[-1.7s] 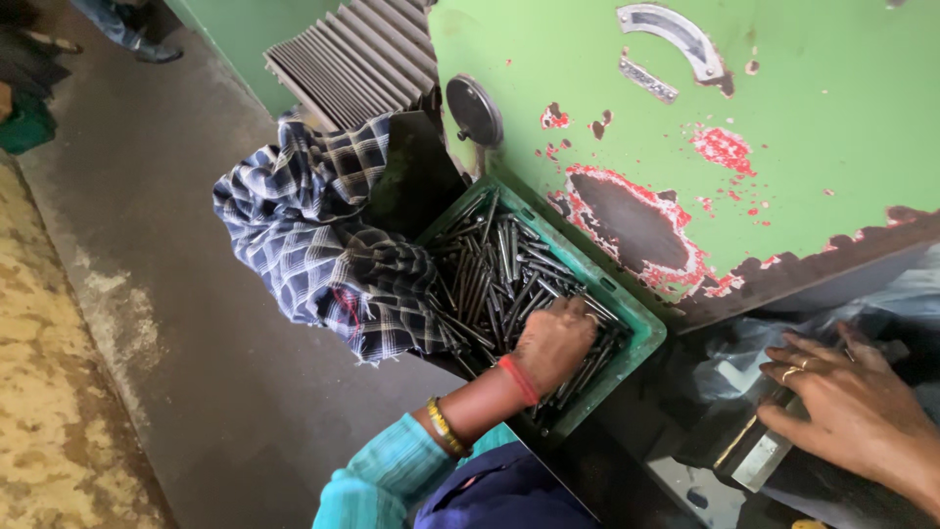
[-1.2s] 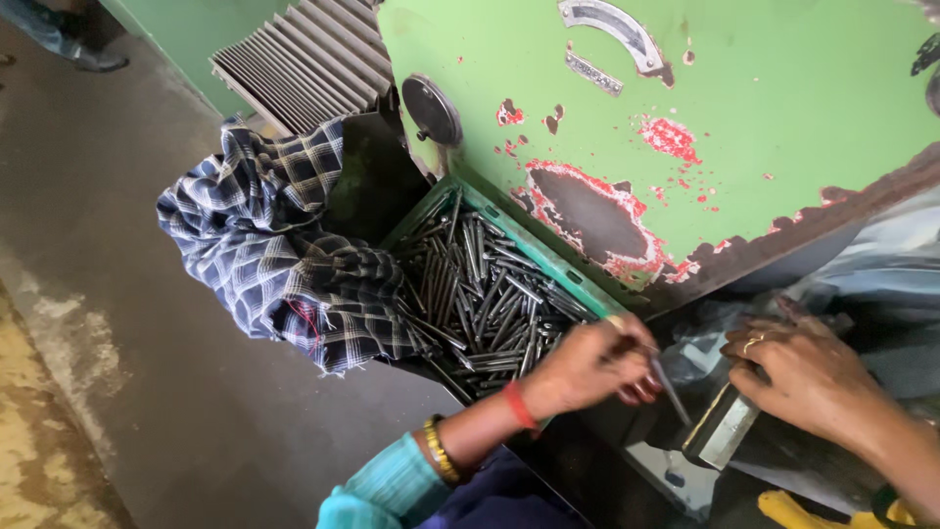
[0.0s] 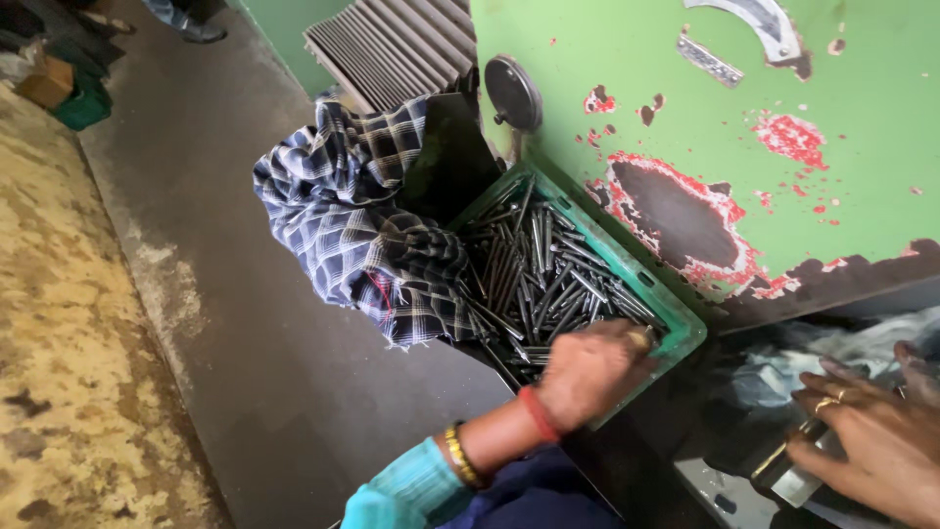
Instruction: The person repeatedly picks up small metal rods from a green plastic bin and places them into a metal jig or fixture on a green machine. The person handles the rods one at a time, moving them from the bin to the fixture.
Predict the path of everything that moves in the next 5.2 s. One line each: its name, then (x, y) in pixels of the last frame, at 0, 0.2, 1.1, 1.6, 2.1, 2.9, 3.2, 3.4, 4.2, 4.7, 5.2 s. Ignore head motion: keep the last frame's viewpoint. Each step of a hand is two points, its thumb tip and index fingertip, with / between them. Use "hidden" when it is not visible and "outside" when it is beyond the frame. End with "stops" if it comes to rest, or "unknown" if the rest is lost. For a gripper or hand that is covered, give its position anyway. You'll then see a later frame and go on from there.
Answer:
small steel rod: hidden hidden (754, 426) (792, 431) hidden hidden hidden hidden hidden hidden hidden
small steel rod: hidden hidden hidden hidden hidden hidden (710, 400) (761, 441) (778, 440) hidden hidden
left hand: (648, 367)/(636, 349) (602, 373)/(586, 367) (732, 446)/(732, 430) (770, 450)/(778, 431) (713, 445)/(733, 404) (564, 351)/(579, 337) (727, 388)/(720, 358) (783, 424)/(776, 403) (729, 453)/(760, 430) (628, 385)/(645, 363) (543, 352)/(539, 352)
right hand: (792, 444)/(801, 392) (798, 433)/(811, 387) (815, 403)/(812, 370) (832, 392)/(816, 367) (782, 452)/(787, 398) (811, 431)/(819, 389) (802, 404)/(807, 377) (818, 405)/(810, 368) (804, 416)/(795, 362) (791, 437)/(793, 382) (812, 423)/(816, 377)

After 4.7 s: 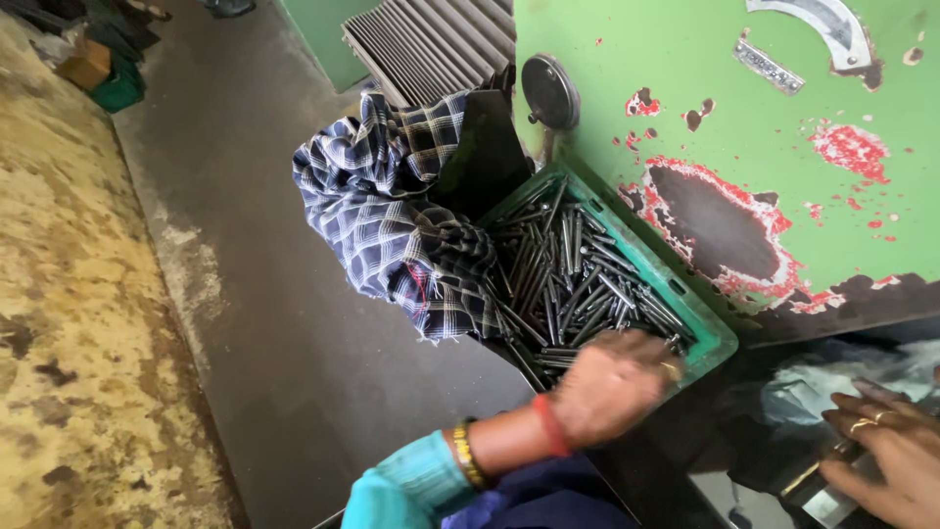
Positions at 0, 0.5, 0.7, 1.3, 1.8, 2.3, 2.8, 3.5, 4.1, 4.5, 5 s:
small steel rod: hidden hidden hidden (807, 443) (829, 451) hidden hidden hidden hidden hidden hidden
small steel rod: hidden hidden hidden hidden hidden hidden hidden (804, 448) (828, 450) hidden hidden
left hand: (654, 392)/(674, 371) (565, 353)/(562, 353) (565, 352)/(563, 353) (785, 465)/(786, 435) (798, 459)/(824, 418) (683, 383)/(684, 377) (586, 365)/(585, 366) (818, 447)/(800, 426) (783, 471)/(792, 420) (751, 444)/(781, 409) (638, 353)/(644, 345)
right hand: (816, 456)/(820, 401) (838, 443)/(844, 397) (833, 430)/(846, 382) (854, 416)/(843, 382) (872, 406)/(851, 370) (813, 452)/(821, 396) (842, 450)/(849, 406) (851, 411)/(833, 380) (868, 394)/(845, 364) (814, 459)/(824, 405) (836, 440)/(845, 400)

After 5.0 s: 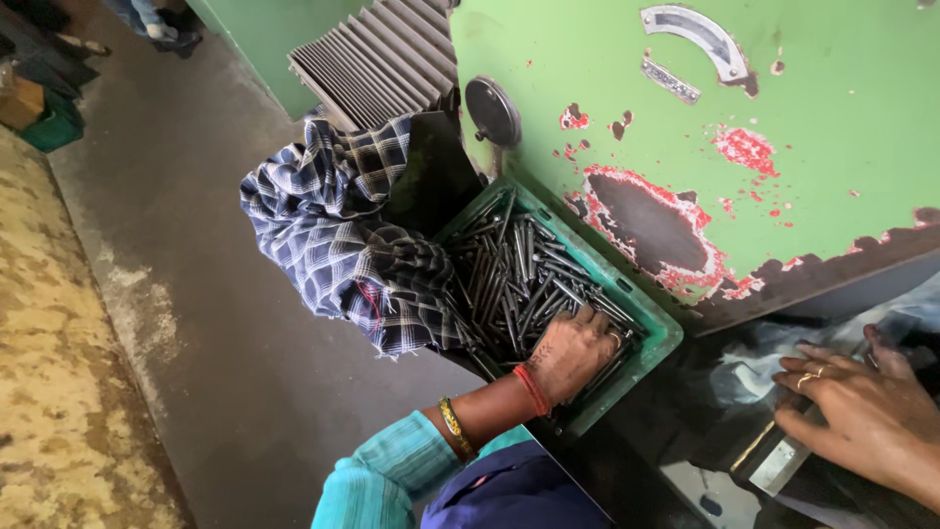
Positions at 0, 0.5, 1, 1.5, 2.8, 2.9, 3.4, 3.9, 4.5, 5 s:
small steel rod: hidden (645, 346) (760, 445) hidden hidden hidden hidden hidden hidden hidden
small steel rod: hidden hidden hidden hidden (728, 409) (744, 424) (779, 419) hidden hidden hidden
left hand: (601, 352)/(606, 344) (631, 350)/(629, 331) (765, 425)/(768, 409) (755, 419)/(749, 379) (725, 434)/(733, 402) (737, 445)/(742, 416) (737, 466)/(764, 440) (652, 405)/(669, 383) (591, 358)/(586, 332) (708, 415)/(706, 397)
right hand: (784, 417)/(790, 379) (795, 401)/(786, 369) (805, 386)/(788, 361) (784, 449)/(785, 403) (799, 406)/(791, 375) (798, 404)/(791, 371) (812, 388)/(791, 353) (773, 440)/(769, 388) (795, 411)/(790, 374) (799, 398)/(781, 371)

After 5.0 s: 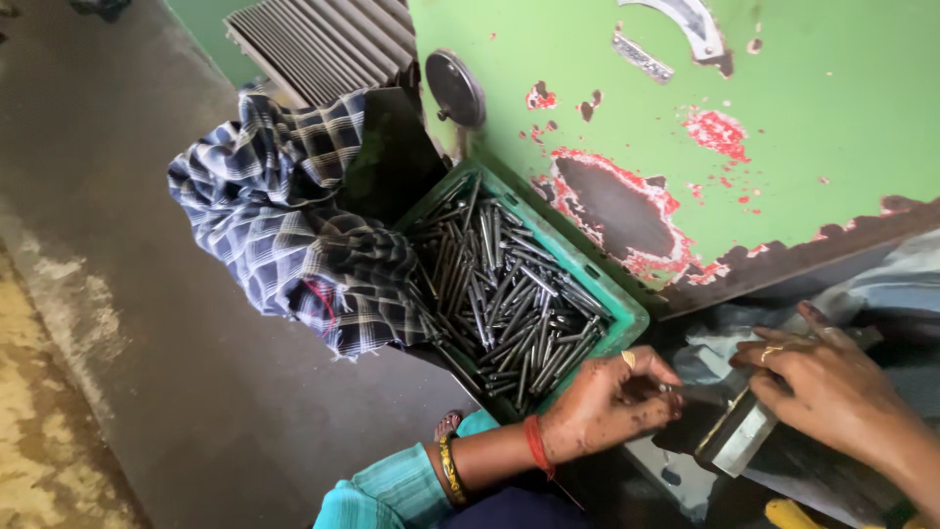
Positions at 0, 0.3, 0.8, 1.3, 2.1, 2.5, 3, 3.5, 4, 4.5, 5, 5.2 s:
small steel rod: (677, 388) (714, 416) hidden hidden hidden hidden hidden hidden hidden hidden hidden hidden
small steel rod: hidden hidden hidden hidden hidden hidden hidden hidden hidden (710, 400) (739, 410) hidden
left hand: (674, 408)/(671, 390) (695, 445)/(703, 419) (695, 437)/(721, 426) (556, 345)/(566, 333) (593, 384)/(587, 368) (699, 440)/(697, 427) (716, 424)/(720, 414) (563, 307)/(578, 294) (560, 297)/(574, 281) (681, 415)/(672, 395) (707, 459)/(720, 429) (704, 432)/(713, 411)
right hand: (758, 384)/(741, 358) (771, 373)/(746, 355) (734, 409)/(720, 349) (737, 414)/(734, 367) (757, 389)/(745, 354) (757, 372)/(736, 347) (741, 404)/(730, 359) (738, 419)/(744, 381) (752, 401)/(751, 369) (760, 382)/(739, 355) (768, 371)/(746, 346) (735, 407)/(722, 365)

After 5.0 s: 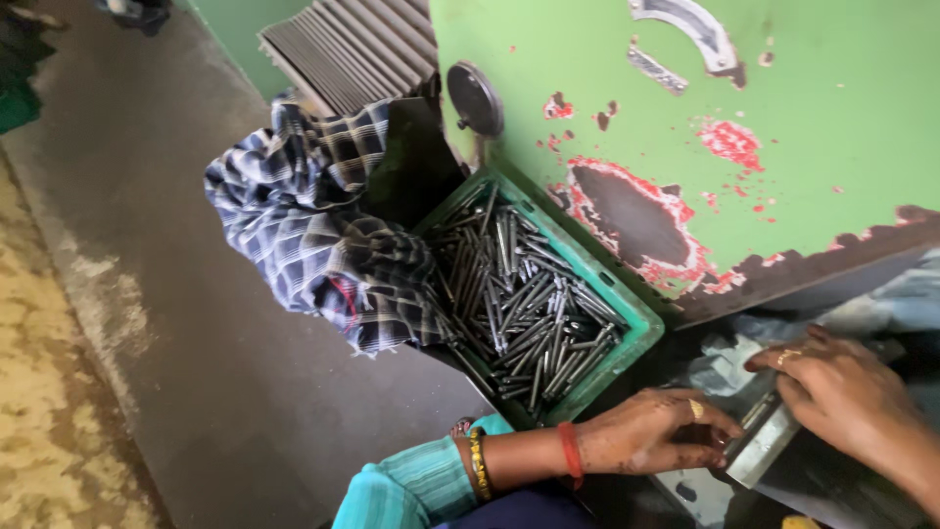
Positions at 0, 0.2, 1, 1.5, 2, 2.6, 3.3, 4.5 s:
small steel rod: hidden hidden hidden hidden (727, 413) (745, 421) hidden hidden
left hand: (717, 466)/(731, 437) (715, 439)/(725, 419) (511, 358)/(512, 356) (521, 361)/(514, 355) (707, 437)/(706, 424) (726, 451)/(723, 409) (572, 328)/(572, 329) (735, 426)/(738, 415)
right hand: (782, 383)/(760, 357) (748, 417)/(736, 375) (754, 431)/(756, 393) (752, 402)/(757, 373) (765, 389)/(754, 364) (759, 387)/(751, 356) (757, 424)/(758, 390) (767, 383)/(751, 362)

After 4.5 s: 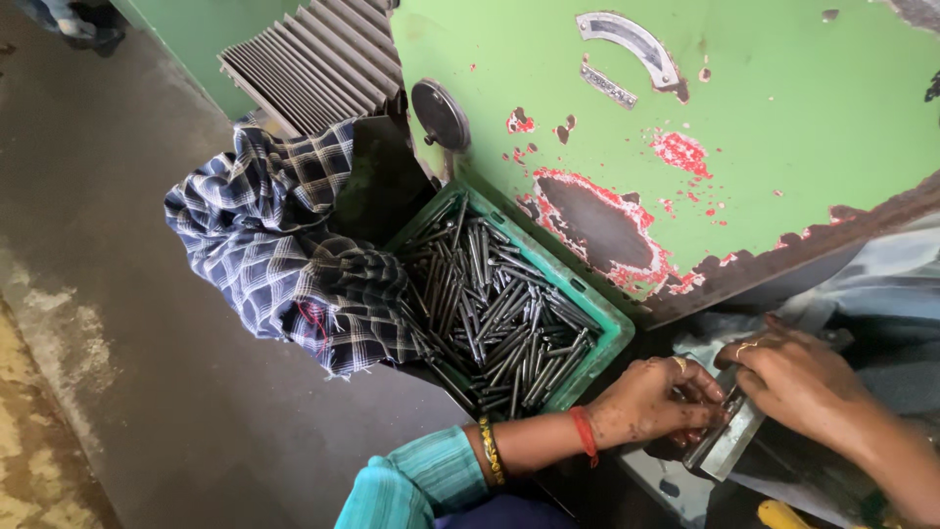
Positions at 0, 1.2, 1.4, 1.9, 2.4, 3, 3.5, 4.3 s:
small steel rod: hidden hidden hidden (661, 379) (715, 423) hidden hidden hidden
left hand: (714, 418)/(715, 406) (576, 359)/(565, 348) (573, 358)/(568, 352) (640, 381)/(632, 354) (687, 457)/(699, 409) (614, 383)/(612, 371) (543, 387)/(544, 381) (697, 461)/(704, 429)
right hand: (741, 373)/(725, 354) (734, 403)/(735, 374) (738, 397)/(733, 366) (739, 390)/(726, 361) (752, 376)/(732, 357) (719, 433)/(722, 391) (728, 418)/(733, 378) (741, 388)/(726, 361)

